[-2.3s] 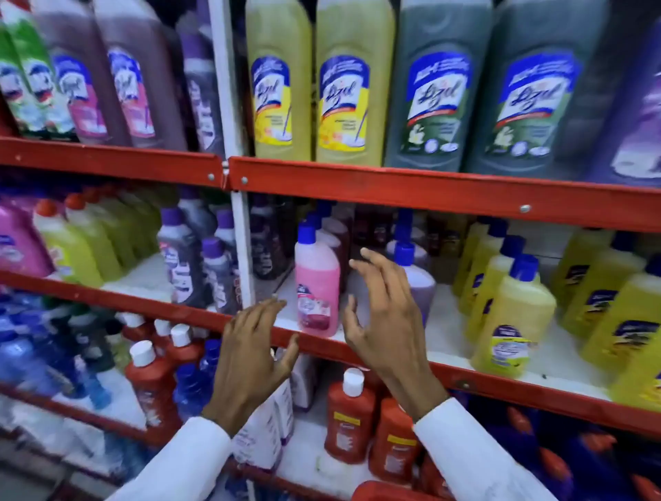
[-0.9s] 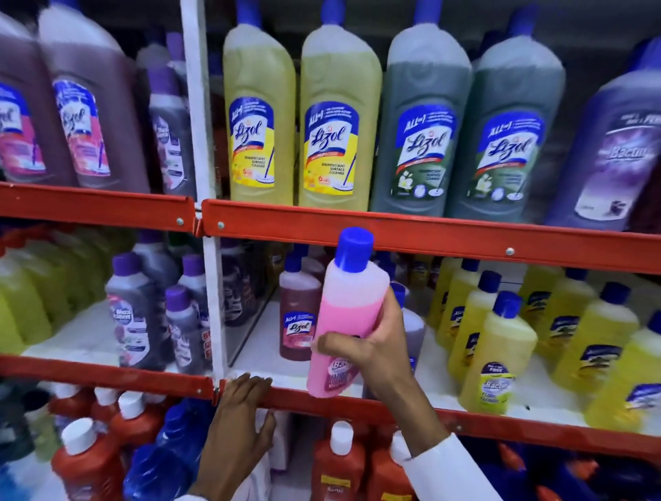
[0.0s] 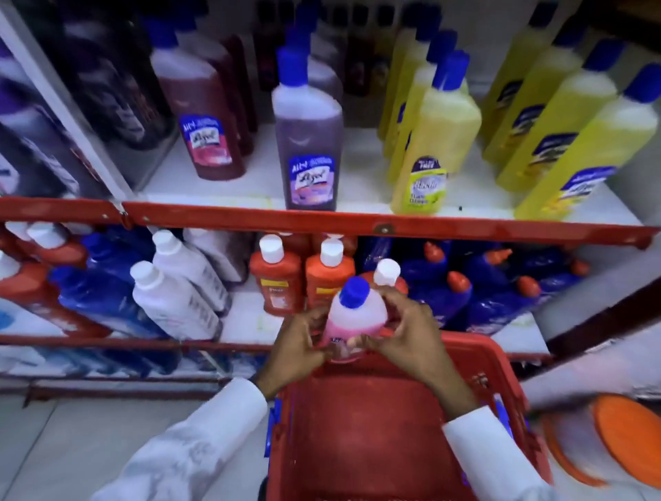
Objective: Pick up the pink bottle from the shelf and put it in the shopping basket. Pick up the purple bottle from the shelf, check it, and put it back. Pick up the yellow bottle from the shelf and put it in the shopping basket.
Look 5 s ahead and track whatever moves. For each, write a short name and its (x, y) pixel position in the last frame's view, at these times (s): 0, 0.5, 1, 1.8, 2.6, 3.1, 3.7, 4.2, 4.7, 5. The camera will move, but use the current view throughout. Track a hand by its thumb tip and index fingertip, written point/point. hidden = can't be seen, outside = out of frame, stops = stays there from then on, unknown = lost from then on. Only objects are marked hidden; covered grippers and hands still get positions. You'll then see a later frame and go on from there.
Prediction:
pink bottle with blue cap: (353, 320) (359, 379) (351, 383) stops
purple Lizol bottle: (308, 139) (308, 139) (308, 139) (308, 134) (329, 132) (314, 103) (321, 120) (310, 140) (300, 151) (300, 151)
left hand: (346, 353)/(347, 313) (348, 402)/(357, 383) (335, 393)/(327, 377) (273, 221)/(262, 207) (268, 225)/(268, 212) (272, 221)/(267, 210) (294, 202)/(281, 156) (298, 192)/(289, 160) (294, 187)/(288, 166) (375, 231)/(384, 203)
right hand: (345, 345)/(358, 296) (360, 397)/(359, 374) (375, 367)/(364, 351) (263, 144)/(335, 122) (358, 116)/(307, 46) (274, 132)/(365, 44) (278, 116)/(351, 85) (277, 136)/(331, 110) (369, 165)/(392, 153) (398, 165)/(465, 143)

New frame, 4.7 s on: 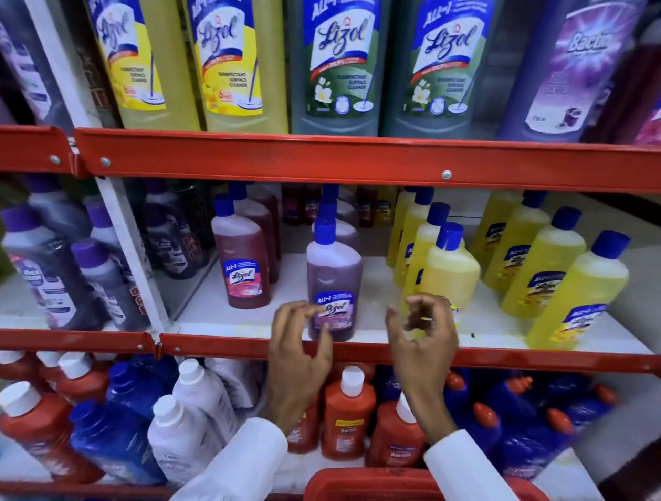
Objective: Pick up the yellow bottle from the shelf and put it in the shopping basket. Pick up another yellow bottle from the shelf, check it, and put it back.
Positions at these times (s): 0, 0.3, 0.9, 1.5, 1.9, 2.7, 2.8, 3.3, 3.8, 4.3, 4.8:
yellow Bactin bottle: (446, 279) (445, 285) (534, 297) (526, 305) (530, 360) outside outside outside outside hidden hidden
yellow Lizol bottle: (580, 293) (580, 293) (580, 293) (580, 293) (580, 293) (580, 293) (580, 293) (580, 293) (580, 293) (567, 290) outside
left hand: (323, 325)/(319, 309) (397, 363)/(403, 336) (395, 373)/(402, 341) (394, 371)/(403, 342) (397, 377)/(401, 339) outside outside outside (509, 392)/(510, 357) (475, 382)/(490, 339) (467, 389)/(489, 342)
right hand: (390, 307)/(409, 298) (413, 303)/(469, 283) (535, 303)/(489, 265) (481, 327)/(546, 279) (480, 370)/(530, 326) outside outside outside (566, 380)/(580, 356) (552, 303)/(591, 280) outside/(629, 273)

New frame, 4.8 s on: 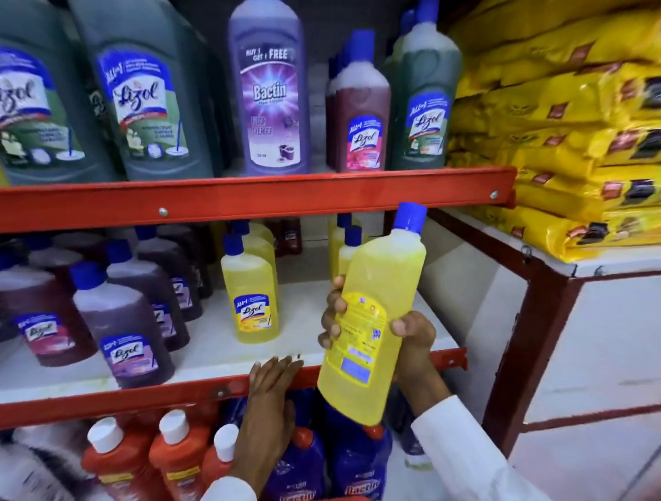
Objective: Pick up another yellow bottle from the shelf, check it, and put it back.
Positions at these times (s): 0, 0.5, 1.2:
yellow Lizol bottle: (372, 316) (384, 297) (371, 299)
right hand: (379, 322)/(325, 284) (339, 301)/(398, 277) (336, 303)/(384, 283)

